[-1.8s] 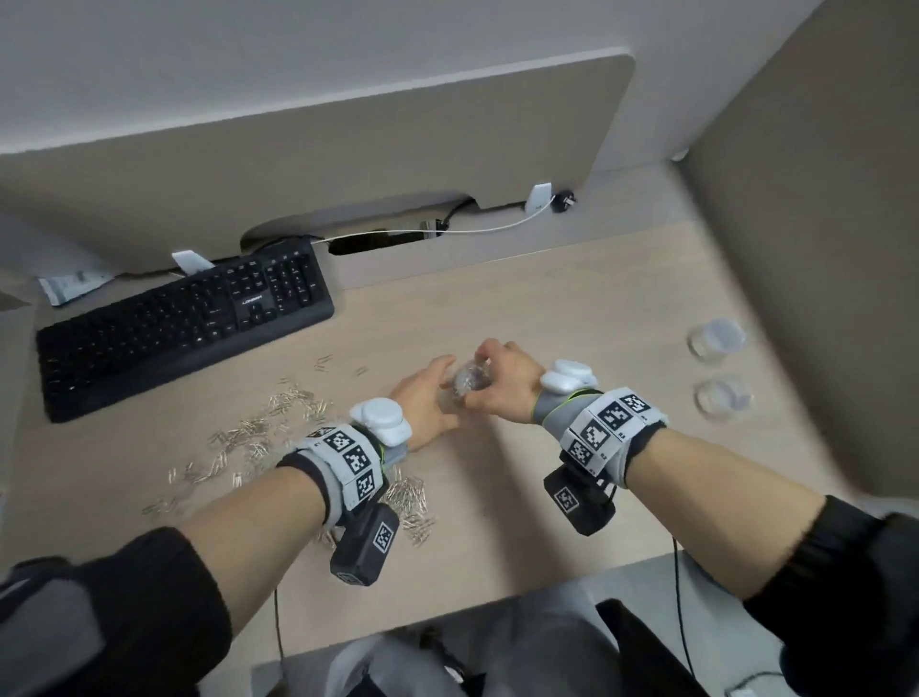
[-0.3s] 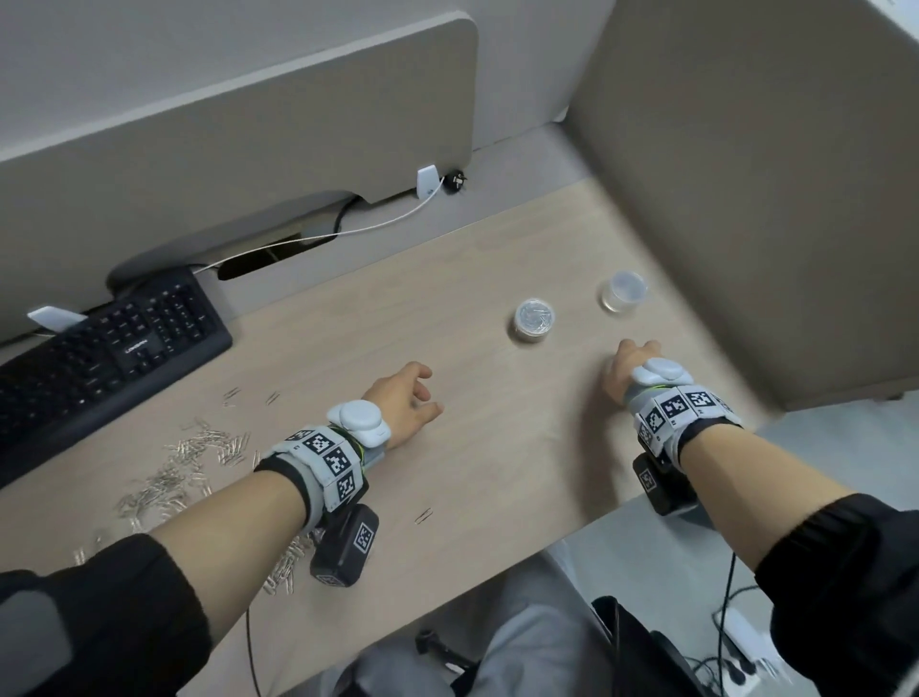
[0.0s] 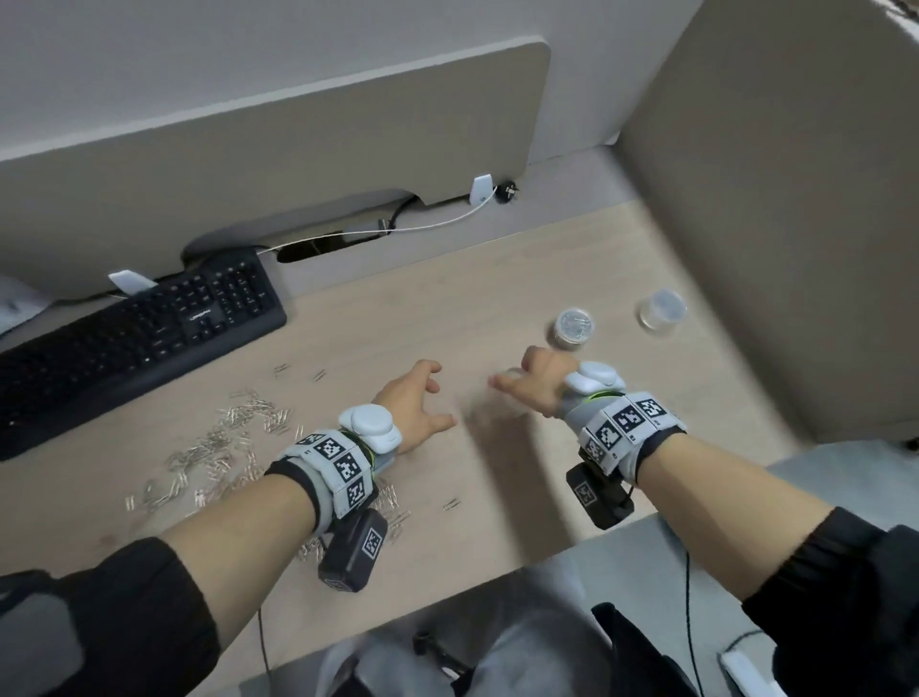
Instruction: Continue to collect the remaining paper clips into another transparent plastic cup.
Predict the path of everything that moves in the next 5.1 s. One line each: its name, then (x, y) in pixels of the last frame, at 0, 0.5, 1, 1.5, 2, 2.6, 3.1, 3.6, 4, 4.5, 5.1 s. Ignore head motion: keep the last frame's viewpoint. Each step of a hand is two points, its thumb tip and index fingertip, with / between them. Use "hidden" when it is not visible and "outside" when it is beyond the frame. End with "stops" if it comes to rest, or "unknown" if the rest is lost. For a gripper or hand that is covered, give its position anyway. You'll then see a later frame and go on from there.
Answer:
small clear plastic cup: (510, 382) (321, 444) (322, 452) (323, 462) (314, 470) (272, 510) (252, 525) (245, 537) (264, 525) (299, 491) (271, 493)
round translucent lid: (513, 378) (327, 437) (361, 400) (464, 419) (474, 425) stops
pile of silver paper clips: (251, 463) (251, 463) (251, 463) (251, 463) (251, 463) (251, 463) (283, 494) (271, 500) (285, 497) (265, 497) (256, 508)
left hand: (456, 419)/(440, 369) (343, 467)/(322, 430) (331, 478)/(309, 439) (337, 485)/(306, 455) (331, 498)/(295, 464) (286, 538)/(247, 510) (274, 550)/(231, 520) (262, 565)/(220, 538) (279, 552)/(248, 504) (317, 519)/(284, 485) (286, 521)/(251, 479)
right hand: (482, 373)/(521, 378) (294, 435)/(320, 418) (357, 422)/(343, 392) (450, 429)/(474, 406) (436, 484)/(445, 494) (392, 529)/(388, 540) (354, 485)/(367, 440) (334, 489)/(326, 463) (323, 477)/(325, 479) (284, 476)/(275, 478) (260, 468)/(232, 487)

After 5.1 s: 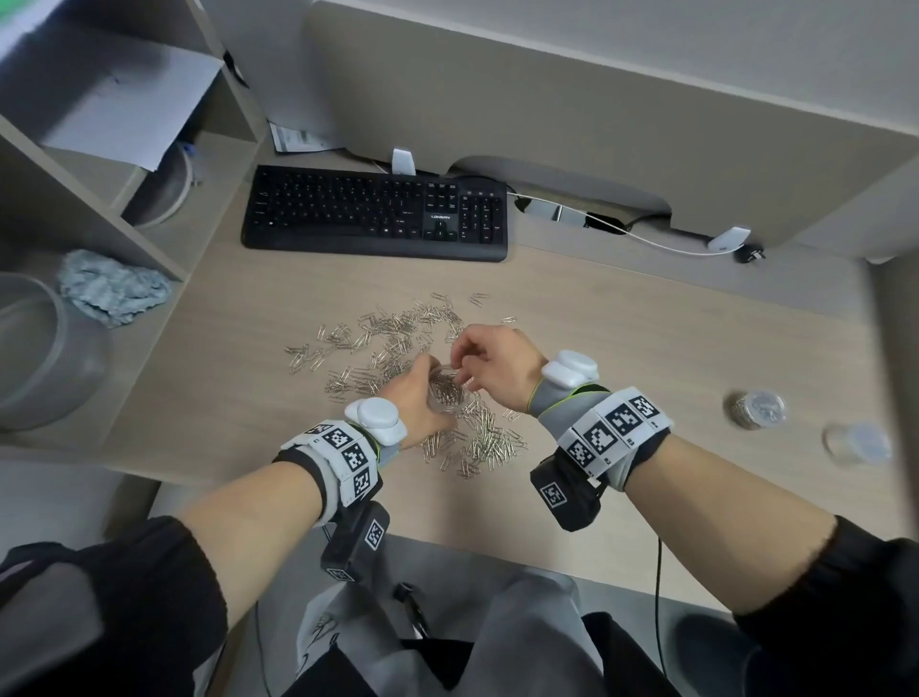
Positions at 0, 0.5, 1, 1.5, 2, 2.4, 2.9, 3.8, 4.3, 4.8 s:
small clear plastic cup: (445, 391) (374, 387) (367, 392) (406, 387) (451, 382) (440, 381) (371, 357) (327, 362) (381, 366) (446, 366)
pile of silver paper clips: (452, 395) (428, 389) (413, 380) (448, 391) (455, 394) (451, 398) (430, 393) (404, 384) (423, 387) (455, 399)
left hand: (456, 421)/(439, 370) (386, 413)/(367, 372) (375, 421)/(357, 379) (417, 416)/(394, 371) (461, 411)/(445, 369) (453, 401)/(436, 364) (387, 383)/(369, 340) (343, 387)/(324, 347) (392, 392)/(375, 349) (457, 396)/(437, 351)
right hand: (475, 365)/(456, 368) (470, 388)/(511, 364) (443, 405)/(448, 378) (466, 381)/(463, 369) (467, 367)/(453, 363) (453, 365)/(433, 364) (492, 327)/(506, 324) (397, 356)/(397, 327) (432, 347)/(429, 336) (460, 354)/(453, 350)

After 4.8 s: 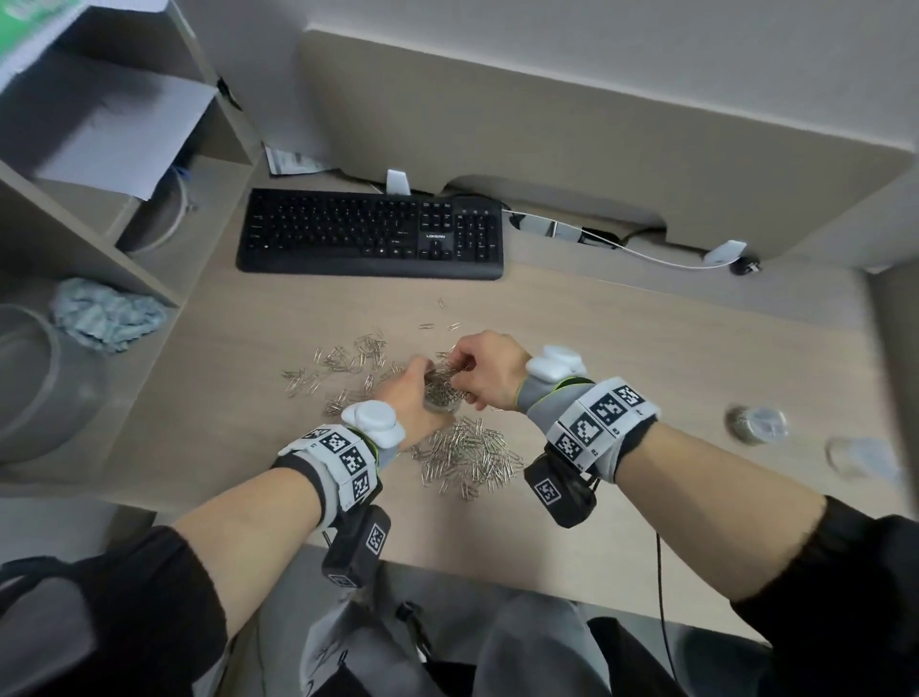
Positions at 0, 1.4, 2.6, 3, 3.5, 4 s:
small clear plastic cup: (442, 389) (401, 414) (390, 422) (377, 416) (381, 415) (373, 415)
pile of silver paper clips: (452, 424) (439, 428) (417, 410) stops
left hand: (454, 419)/(433, 374) (411, 442)/(393, 395) (402, 451)/(383, 402) (390, 444)/(368, 397) stops
right hand: (456, 378)/(449, 374) (505, 410)/(496, 408) (440, 448)/(440, 458) (431, 484)/(430, 492) (486, 440)/(502, 468) (462, 412)/(482, 402)

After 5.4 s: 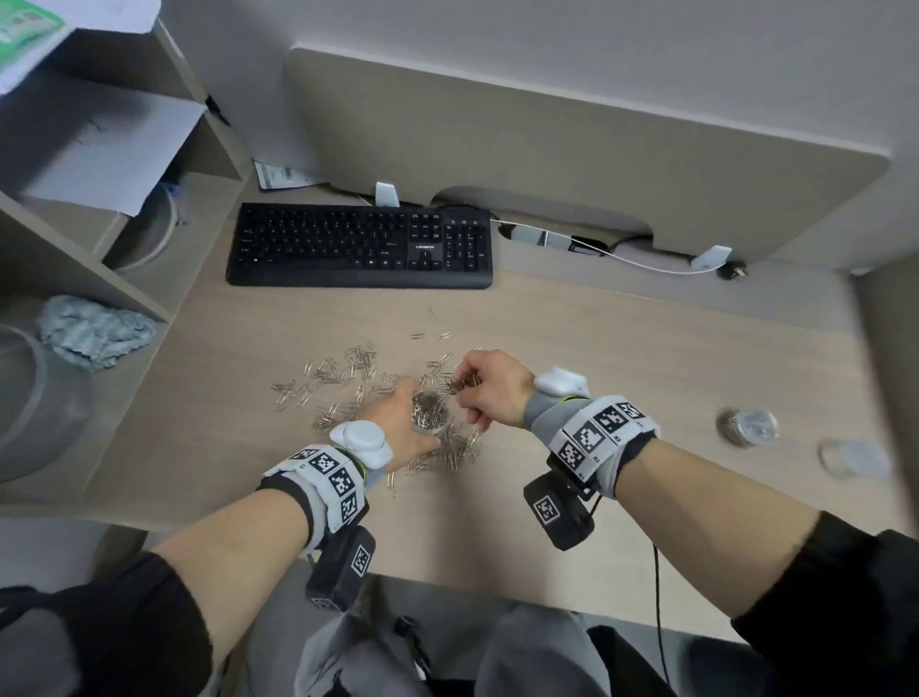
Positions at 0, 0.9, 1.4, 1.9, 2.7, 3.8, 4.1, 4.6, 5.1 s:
small clear plastic cup: (429, 412) (419, 404) (334, 412) (330, 421) (416, 421) (390, 412) (342, 420) (317, 425) (323, 430)
pile of silver paper clips: (438, 412) (423, 418) (403, 414) (388, 409) (426, 420) (412, 425) (402, 416) (389, 415) (388, 421)
left hand: (443, 442)/(424, 393) (425, 434)/(409, 382) (350, 440)/(335, 393) (341, 447)/(320, 404) (428, 448)/(403, 400) (403, 438)/(375, 389) (360, 446)/(335, 401) (332, 453)/(303, 410) (339, 458)/(312, 415)
right hand: (466, 398)/(459, 386) (468, 369)/(452, 373) (425, 413)/(435, 403) (415, 445)/(407, 410) (435, 398)/(430, 392) (419, 374)/(440, 384) (420, 440)/(452, 398) (391, 424)/(402, 368) (419, 418)/(392, 398)

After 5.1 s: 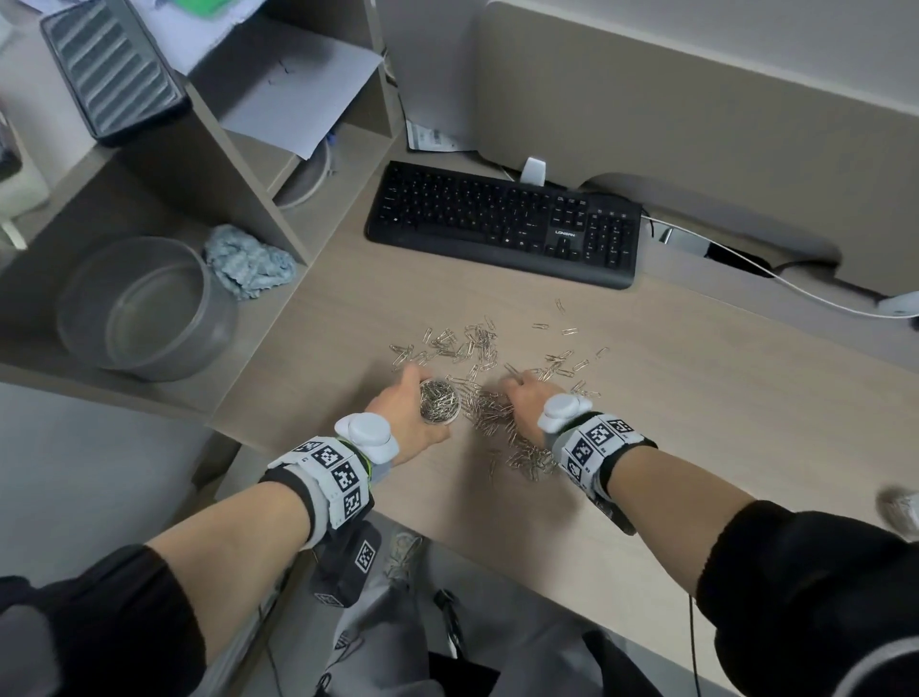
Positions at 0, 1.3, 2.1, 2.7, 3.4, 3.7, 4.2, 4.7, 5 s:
small clear plastic cup: (439, 401) (583, 386) (481, 400) (483, 403) (569, 394) (562, 391) (561, 382) (578, 387) (588, 398)
pile of silver paper clips: (495, 405) (569, 417) (526, 413) (530, 411) (543, 395) stops
left hand: (451, 432)/(431, 383) (605, 427)/(574, 371) (494, 428)/(471, 381) (494, 431)/(474, 383) (588, 431)/(560, 379) (579, 425)/(554, 377) (578, 418)/(557, 367) (590, 423)/(575, 362) (593, 431)/(583, 373)
right hand: (529, 410)/(502, 382) (606, 369)/(593, 361) (535, 463)/(561, 406) (564, 416)/(562, 412) (575, 380)/(567, 375) (576, 378)/(564, 373) (598, 362)/(575, 361) (579, 377)/(596, 372) (578, 371)/(597, 372)

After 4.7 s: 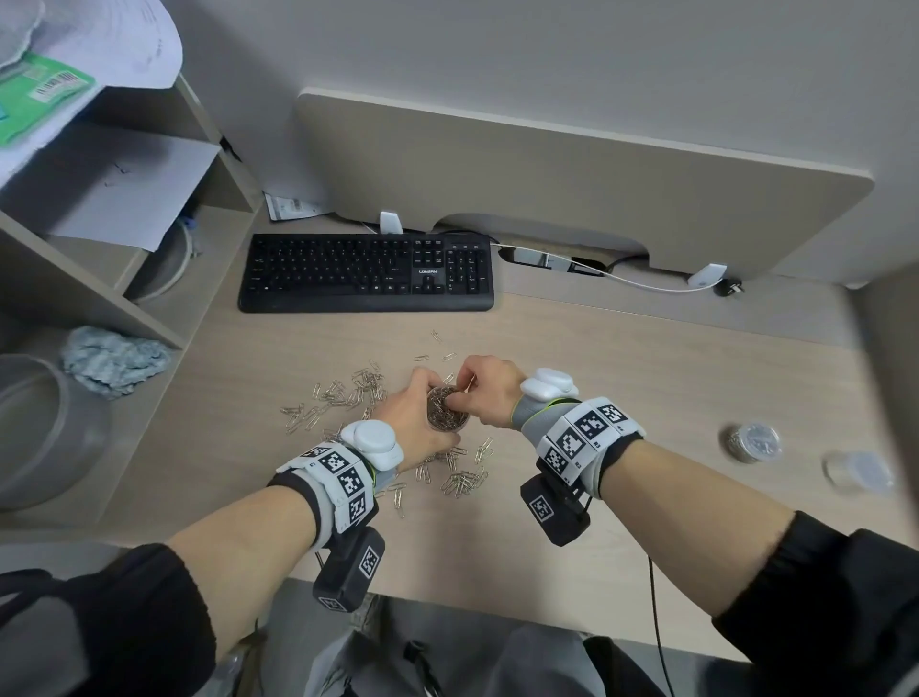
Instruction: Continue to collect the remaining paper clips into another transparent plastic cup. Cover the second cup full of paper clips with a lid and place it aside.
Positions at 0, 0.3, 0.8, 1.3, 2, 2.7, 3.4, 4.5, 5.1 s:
small clear plastic cup: (445, 408) (455, 416) (477, 409) (539, 419) (557, 428) (556, 437) (555, 432) (503, 404) (724, 478)
round translucent lid: (616, 479) (616, 479) (616, 479) (616, 479) (616, 479) (618, 473) (573, 424) (511, 398) (735, 477)
left hand: (461, 438)/(439, 387) (465, 444)/(447, 395) (487, 440)/(468, 392) (548, 450)/(531, 403) (565, 456)/(550, 408) (564, 464)/(548, 416) (566, 461)/(549, 413) (515, 442)/(506, 397) (650, 477)/(654, 422)
right hand: (444, 399)/(459, 391) (439, 395)/(459, 391) (480, 394)/(486, 394) (534, 422)/(545, 407) (551, 406)/(565, 416) (604, 493)/(630, 461) (561, 437)/(570, 397) (501, 410)/(514, 382) (723, 478)/(735, 473)

